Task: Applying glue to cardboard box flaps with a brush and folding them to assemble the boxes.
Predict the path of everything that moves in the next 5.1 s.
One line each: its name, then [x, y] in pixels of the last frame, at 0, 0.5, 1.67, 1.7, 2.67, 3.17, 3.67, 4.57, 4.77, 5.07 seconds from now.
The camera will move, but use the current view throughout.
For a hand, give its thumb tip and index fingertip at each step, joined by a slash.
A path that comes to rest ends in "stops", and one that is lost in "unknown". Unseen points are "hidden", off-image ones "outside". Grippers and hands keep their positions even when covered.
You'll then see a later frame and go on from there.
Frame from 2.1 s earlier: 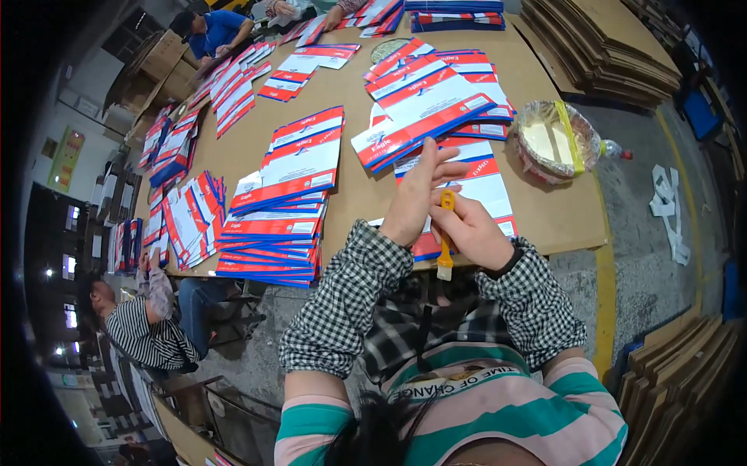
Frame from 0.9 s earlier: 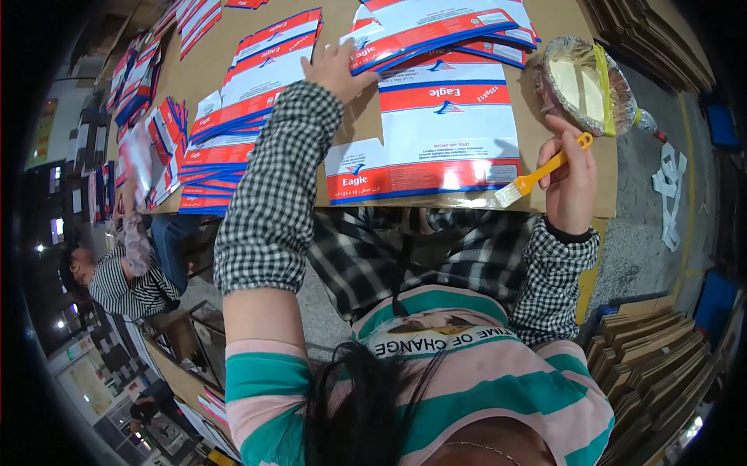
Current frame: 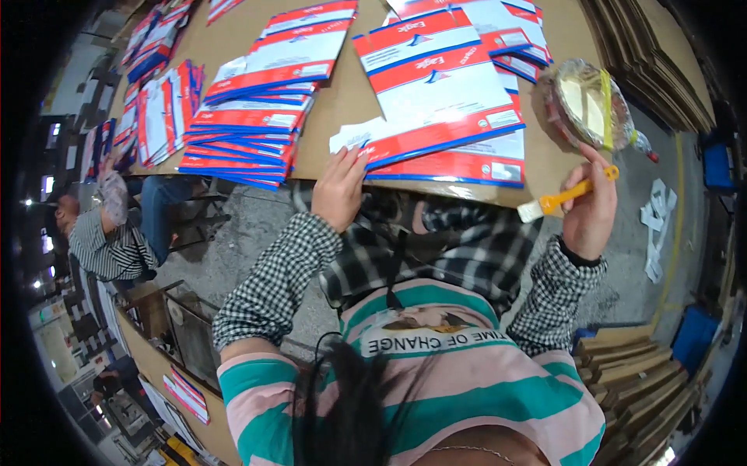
yellow-handled glue brush: [566, 195] [462, 170] [420, 120] [420, 120] [415, 124] [414, 124] [414, 124] [408, 123] stops
red, white and blue Eagle box: [434, 96] [430, 117] [417, 98] [417, 98] [407, 98] [405, 99] hidden hidden hidden [399, 99]
left hand: [362, 171]/[365, 150] [379, 167]/[362, 124] [376, 148]/[372, 145] stops
right hand: [602, 165]/[584, 146] [479, 133]/[458, 133] [446, 95]/[434, 107] [445, 96]/[432, 107] [431, 99]/[424, 111] [430, 100]/[424, 112] [428, 100]/[420, 111] [408, 111]/[407, 119] [401, 114]/[404, 121] [399, 116]/[403, 122]

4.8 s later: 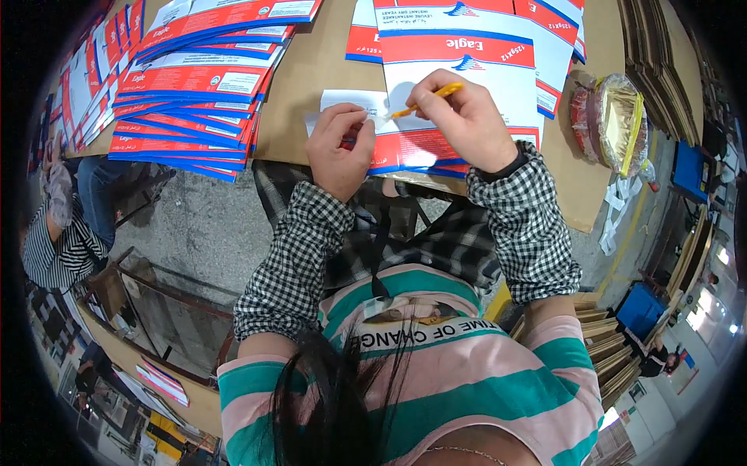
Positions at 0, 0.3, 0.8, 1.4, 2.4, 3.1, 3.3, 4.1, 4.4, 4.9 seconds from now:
yellow-handled glue brush: [420, 105] [421, 107] [423, 100] [430, 99] [425, 103] [425, 104] [426, 103] [533, 126] [565, 164] [635, 201]
right hand: [423, 93]/[420, 98] [420, 95]/[420, 100] [434, 82]/[423, 92] [440, 81]/[429, 91] [442, 87]/[428, 94] [443, 88]/[430, 95] [442, 90]/[430, 97] [565, 124]/[544, 118] [593, 171]/[580, 162] [655, 223]/[648, 209]

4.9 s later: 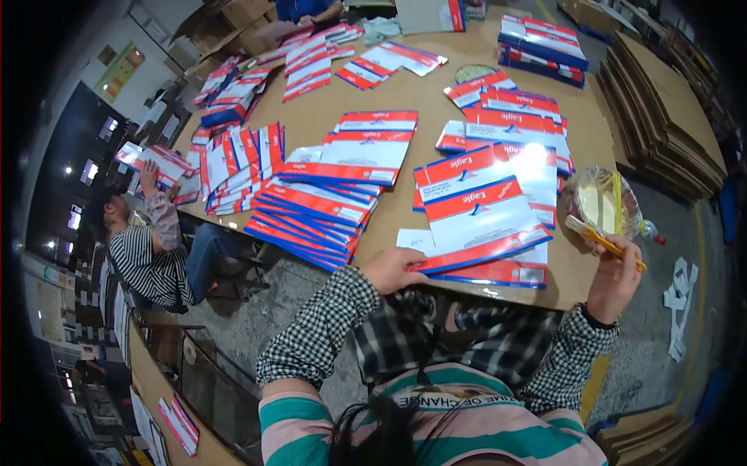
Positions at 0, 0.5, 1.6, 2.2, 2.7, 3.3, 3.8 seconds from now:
yellow-handled glue brush: [605, 242] [599, 249] [552, 206] [542, 199] [527, 202] [522, 202] [545, 194]
red, white and blue Eagle box: [476, 216] [473, 214] [468, 203] [453, 229] [442, 233] [444, 235] [446, 208]
left hand: [423, 280]/[422, 259] [419, 284]/[411, 249] [404, 271]/[406, 261] [370, 249]/[376, 249] [368, 240]/[375, 238] [374, 242]/[379, 244] [445, 256]/[456, 246]
right hand: [631, 248]/[619, 242] [617, 251]/[601, 234] [530, 213]/[542, 183] [519, 231]/[524, 192] [498, 235]/[514, 191] [495, 237]/[509, 197] [524, 208]/[535, 193]

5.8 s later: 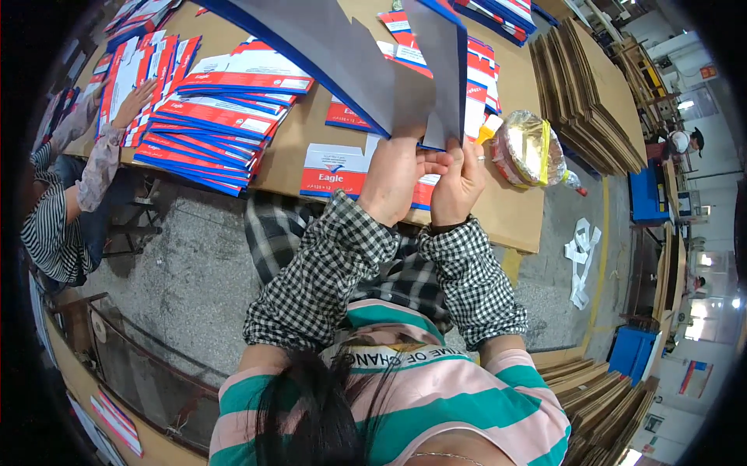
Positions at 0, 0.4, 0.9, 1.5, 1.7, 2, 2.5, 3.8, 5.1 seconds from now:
yellow-handled glue brush: [486, 134] [484, 135] hidden hidden hidden [535, 198] [598, 146] [624, 248] [543, 205]
red, white and blue Eagle box: [368, 64] [305, 68] [446, 89] [474, 165] [481, 168] [434, 129] [391, 211] [410, 160] [374, 77]
left hand: [420, 121]/[439, 125] [398, 127]/[414, 127] [373, 135]/[376, 134] [348, 121]/[356, 98] [339, 113]/[341, 89] [326, 119]/[324, 99] [332, 167]/[321, 155] [332, 161]/[333, 153] [306, 133]/[293, 114]
right hand: [452, 149]/[460, 122] [430, 147]/[458, 120] [441, 134]/[438, 125] [413, 167]/[415, 158] [410, 192]/[419, 173] [503, 197]/[534, 173] [649, 203]/[634, 153] [650, 237]/[643, 216] [589, 194]/[575, 174]

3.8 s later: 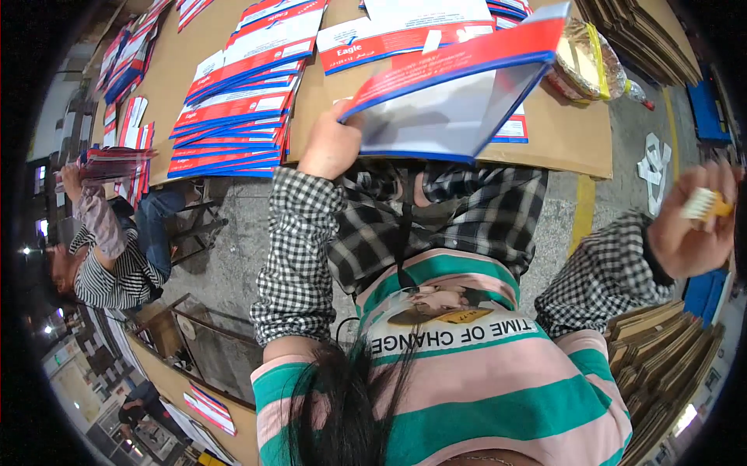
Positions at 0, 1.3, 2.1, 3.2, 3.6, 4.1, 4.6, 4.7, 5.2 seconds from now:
yellow-handled glue brush: [712, 206] [616, 137] [427, 103] [436, 106] [607, 85] outside outside outside outside
red, white and blue Eagle box: [449, 93] [375, 15] [417, 62] [423, 56] [420, 51] [394, 46] [390, 37] [393, 32] outside
left hand: [361, 116]/[360, 107] [319, 98]/[301, 83] [384, 117]/[365, 97] [385, 113]/[364, 89] [366, 106]/[349, 86] [338, 105]/[319, 77] [326, 89]/[286, 65] [361, 87]/[324, 60] [515, 85]/[486, 54]
right hand: [737, 196]/[732, 168] [667, 122]/[648, 97] [442, 83]/[433, 90] [440, 107]/[434, 108] [581, 70]/[553, 61] [471, 45]/[464, 5] [485, 28]/[472, 7] [483, 20]/[471, 1] outside

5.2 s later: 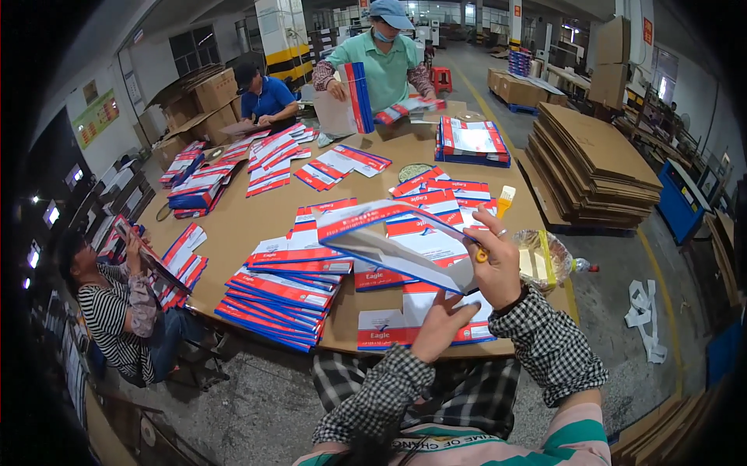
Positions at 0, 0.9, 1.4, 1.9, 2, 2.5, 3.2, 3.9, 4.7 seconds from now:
yellow-handled glue brush: [495, 221] [504, 215] [473, 226] [507, 257] [514, 261] [458, 291] [459, 301] [453, 306] [538, 270]
red, white and blue Eagle box: [397, 239] [404, 201] [360, 218] [311, 261] [299, 268] [317, 323] [335, 330] [312, 308] [296, 315]
left hand: [471, 306]/[458, 287] [429, 263]/[448, 262] [428, 265]/[448, 264] [400, 279]/[408, 264] [392, 285]/[401, 269] [420, 308]/[416, 291] [419, 319]/[421, 310] [408, 319]/[419, 319] [406, 315]/[414, 308]
right hand: [468, 244]/[466, 234] [470, 222]/[482, 210] [441, 254]/[443, 237] [467, 280]/[484, 254] [483, 271]/[495, 251] [429, 295]/[450, 272] [435, 308]/[445, 291] [424, 314]/[439, 304] [560, 277]/[545, 257]

